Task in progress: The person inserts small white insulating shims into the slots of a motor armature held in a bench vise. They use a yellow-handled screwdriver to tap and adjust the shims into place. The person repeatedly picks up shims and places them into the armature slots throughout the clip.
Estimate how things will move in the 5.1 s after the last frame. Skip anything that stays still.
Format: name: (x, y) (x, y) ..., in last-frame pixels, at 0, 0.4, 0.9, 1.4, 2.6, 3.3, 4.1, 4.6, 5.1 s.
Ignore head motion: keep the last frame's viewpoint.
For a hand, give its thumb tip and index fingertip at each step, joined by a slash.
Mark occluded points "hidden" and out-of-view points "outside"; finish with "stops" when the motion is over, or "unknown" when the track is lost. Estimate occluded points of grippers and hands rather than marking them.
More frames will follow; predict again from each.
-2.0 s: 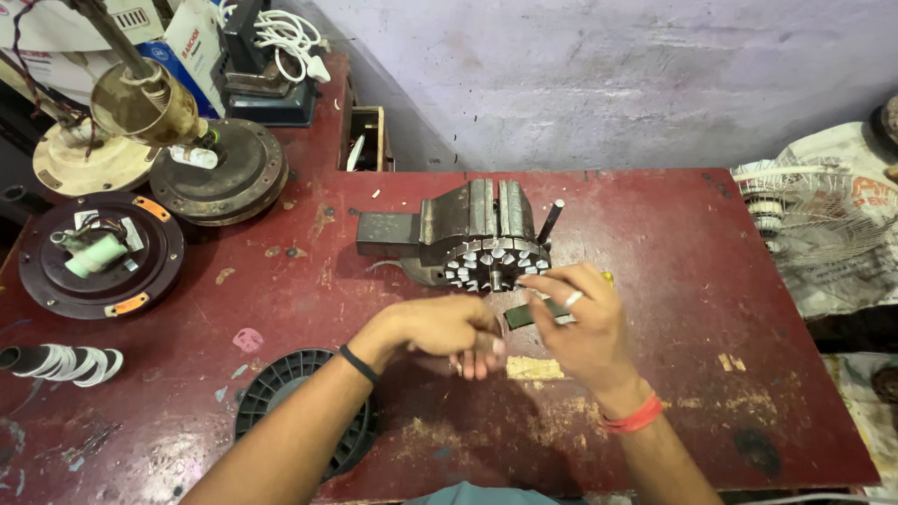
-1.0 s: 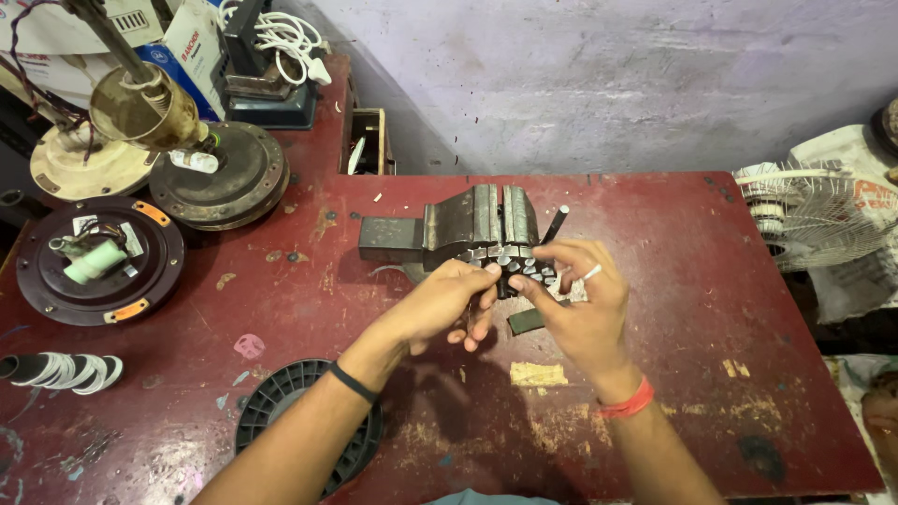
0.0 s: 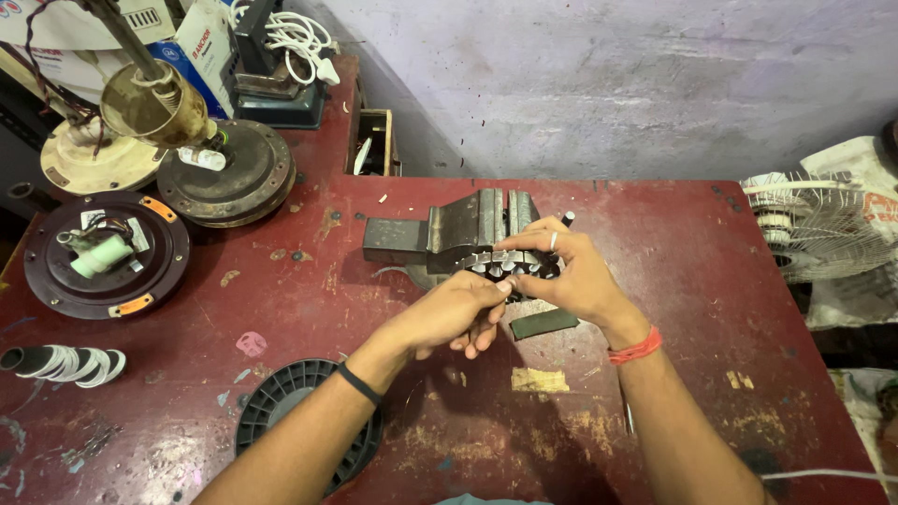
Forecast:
left hand: (507, 280)/(489, 319) (507, 301)/(486, 334) (510, 356)/(489, 386) (509, 376)/(497, 398) (503, 323)/(487, 366) (501, 270)/(498, 317) (509, 319)/(487, 360) (522, 348)/(493, 381) (522, 377)/(491, 404)
right hand: (512, 288)/(500, 248) (513, 291)/(502, 254) (508, 293)/(510, 256) (507, 285)/(515, 236) (520, 286)/(521, 272) (514, 272)/(520, 242) (507, 291)/(505, 253) (508, 285)/(512, 254) (509, 285)/(512, 255)

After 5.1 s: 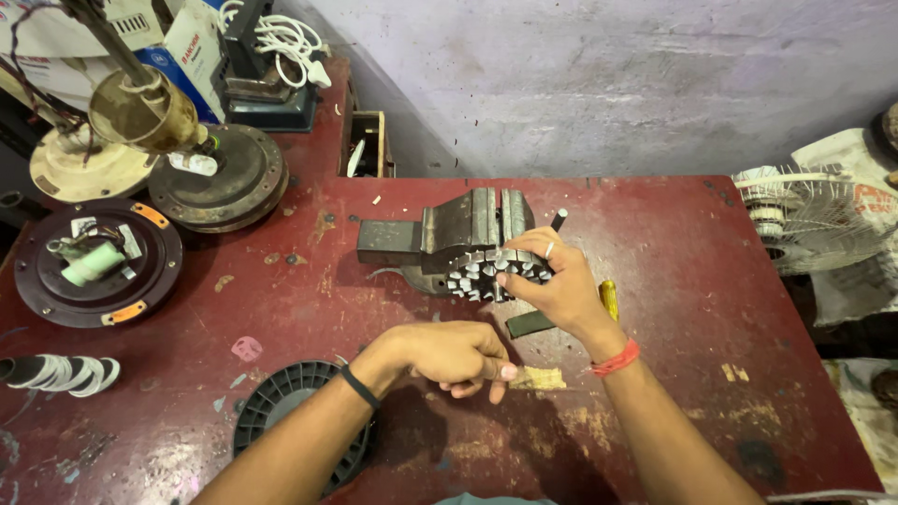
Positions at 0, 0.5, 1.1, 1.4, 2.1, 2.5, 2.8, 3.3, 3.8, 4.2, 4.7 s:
yellow-handled screwdriver: (610, 306) (610, 306) (610, 306) (610, 306) (610, 306) (610, 306) (610, 306) (610, 306) (610, 306) (610, 306) (631, 338)
thin copper wire strand: hidden hidden hidden hidden (492, 299) (501, 333) hidden hidden hidden hidden hidden
left hand: (516, 373)/(486, 401) (523, 434)/(495, 456) (497, 279)/(498, 329) (488, 263)/(487, 312) (496, 290)/(487, 331) (506, 331)/(480, 368) (513, 354)/(481, 388) (522, 372)/(490, 400) (479, 364)/(451, 371) (463, 261)/(447, 204) (500, 273)/(498, 229)
right hand: (502, 281)/(505, 252) (512, 307)/(501, 279) (511, 280)/(515, 267) (506, 274)/(520, 253) (499, 284)/(497, 245) (500, 288)/(499, 252) (500, 286)/(502, 247) (501, 279)/(505, 247) (518, 277)/(524, 238) (603, 316)/(635, 302) (611, 343)/(621, 328)

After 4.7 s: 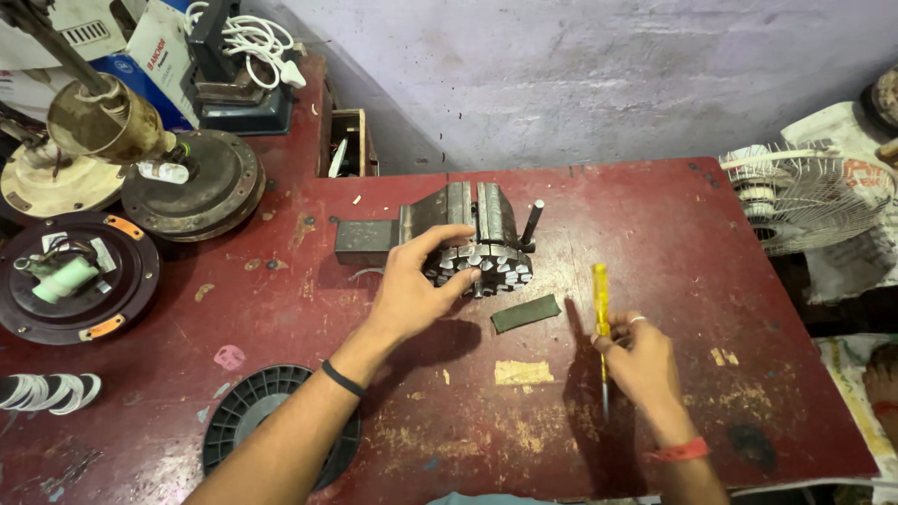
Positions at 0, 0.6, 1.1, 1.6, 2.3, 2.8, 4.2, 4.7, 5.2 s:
yellow-handled screwdriver: (603, 334) (602, 378) (544, 350) (516, 360) (512, 354) (623, 304) (598, 337) stops
left hand: (477, 274)/(472, 229) (478, 273)/(466, 237) (476, 272)/(466, 237) (480, 272)/(461, 242) (478, 274)/(459, 242) (441, 274)/(413, 297) (456, 257)/(466, 296) (462, 256)/(472, 299) (463, 259)/(475, 304)
right hand: (599, 337)/(609, 322) (582, 368)/(611, 361) (528, 344)/(540, 339) (496, 348)/(506, 350) (490, 337)/(502, 340) (600, 303)/(617, 304) (483, 285)/(487, 268) (479, 276)/(473, 247) (479, 276)/(469, 244)

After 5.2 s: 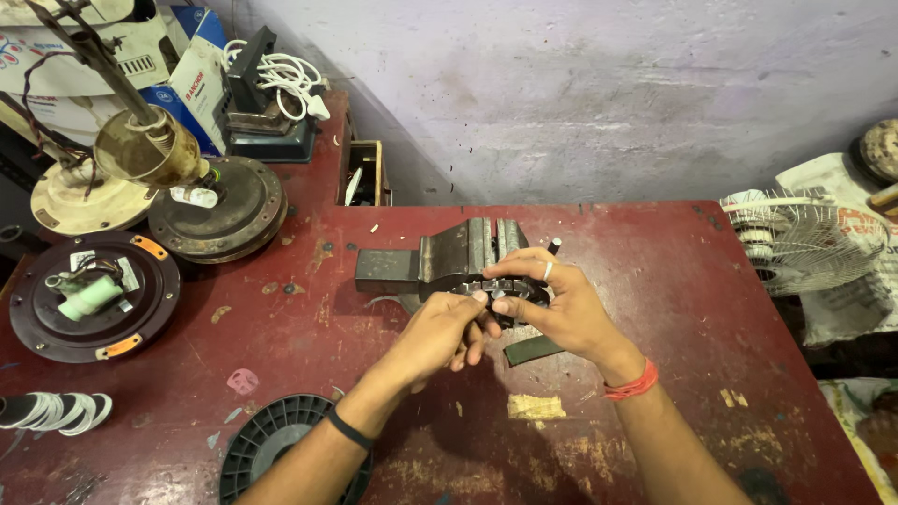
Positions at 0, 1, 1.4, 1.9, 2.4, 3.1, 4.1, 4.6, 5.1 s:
left hand: (482, 290)/(492, 335) (502, 320)/(504, 358) (501, 333)/(495, 368) (497, 353)/(488, 389) (509, 382)/(491, 417) (505, 397)/(486, 428) (516, 456)/(497, 480) (497, 473)/(509, 457) (488, 325)/(498, 336)
right hand: (499, 308)/(490, 277) (502, 323)/(488, 277) (507, 304)/(499, 281) (510, 313)/(509, 282) (506, 312)/(508, 280) (498, 311)/(507, 272) (510, 310)/(520, 274) (499, 341)/(491, 333) (483, 453)/(472, 438)

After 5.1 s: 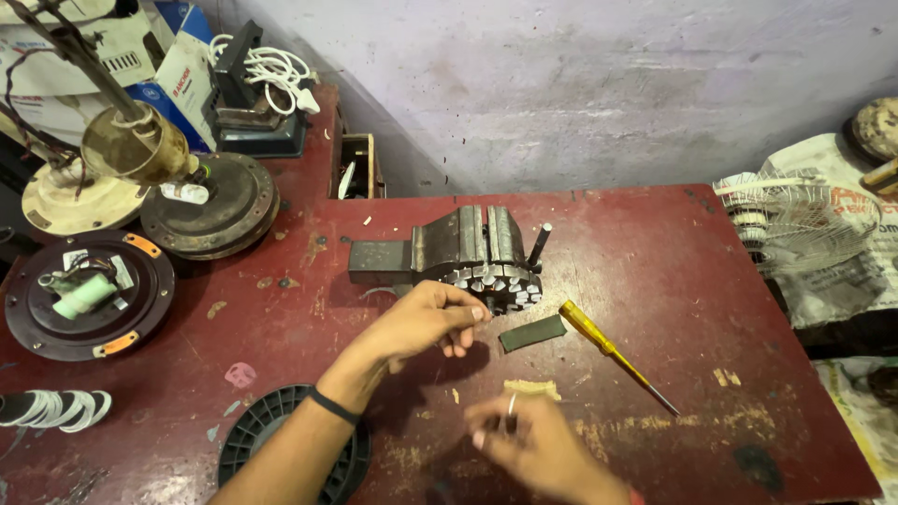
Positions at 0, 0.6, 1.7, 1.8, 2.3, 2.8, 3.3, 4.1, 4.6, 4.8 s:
black spool of copper wire: (292, 449) (292, 449) (292, 449) (292, 449) (292, 449) (292, 449) (297, 432) (135, 353) (206, 399) (274, 422)
thin copper wire strand: (487, 317) (485, 331) (492, 320) (486, 312) (489, 288) hidden hidden (524, 367) (556, 372) (560, 400)
left hand: (480, 312)/(490, 322) (475, 383)/(490, 380) (493, 332)/(492, 346) (483, 308)/(485, 321) (479, 282)/(478, 279) (398, 423)/(412, 300) (293, 443)/(295, 340) (61, 391)/(144, 327) (258, 418)/(199, 333) (318, 458)/(287, 353)
right hand: (477, 437)/(466, 423) (498, 327)/(489, 322) (503, 312)/(499, 306) (502, 309)/(498, 306) (494, 298)/(503, 281) (507, 390)/(506, 381) (514, 402)/(519, 389) (533, 375)/(536, 369) (561, 378)/(568, 378) (565, 413)/(586, 419)

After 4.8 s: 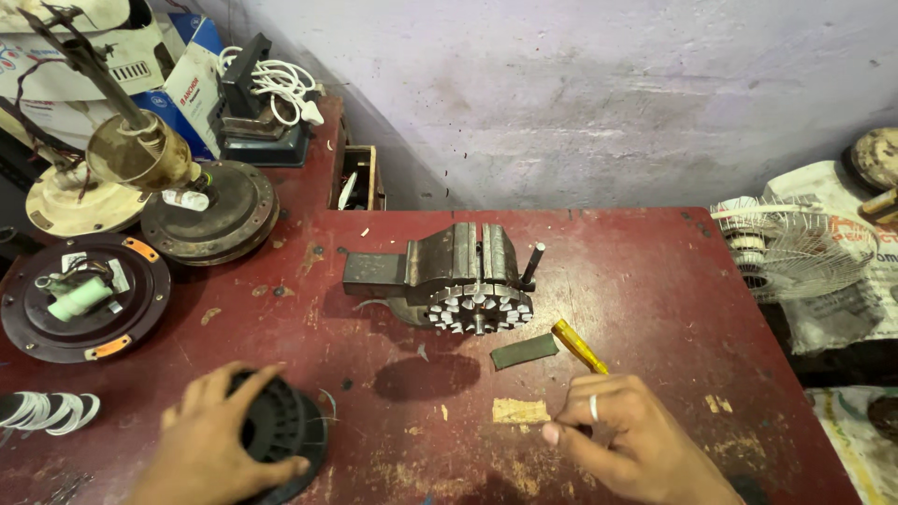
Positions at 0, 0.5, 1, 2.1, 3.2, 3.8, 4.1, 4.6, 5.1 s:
thin copper wire strand: (544, 421) hidden hidden hidden (476, 317) (478, 345) (484, 347) hidden hidden
left hand: (302, 470)/(277, 362) (454, 343)/(457, 361) (481, 347)/(490, 364) (460, 286)/(459, 331) (473, 307)/(465, 350) (490, 335)/(469, 374) (490, 342)/(465, 381) (485, 323)/(466, 360) (492, 345)/(461, 379)
right hand: (549, 434)/(570, 441) outside (539, 413)/(511, 354) (492, 318)/(494, 301) (490, 317)/(477, 283) (488, 321)/(475, 291) (491, 320)/(476, 290) (495, 317)/(491, 286) (493, 319)/(486, 289)

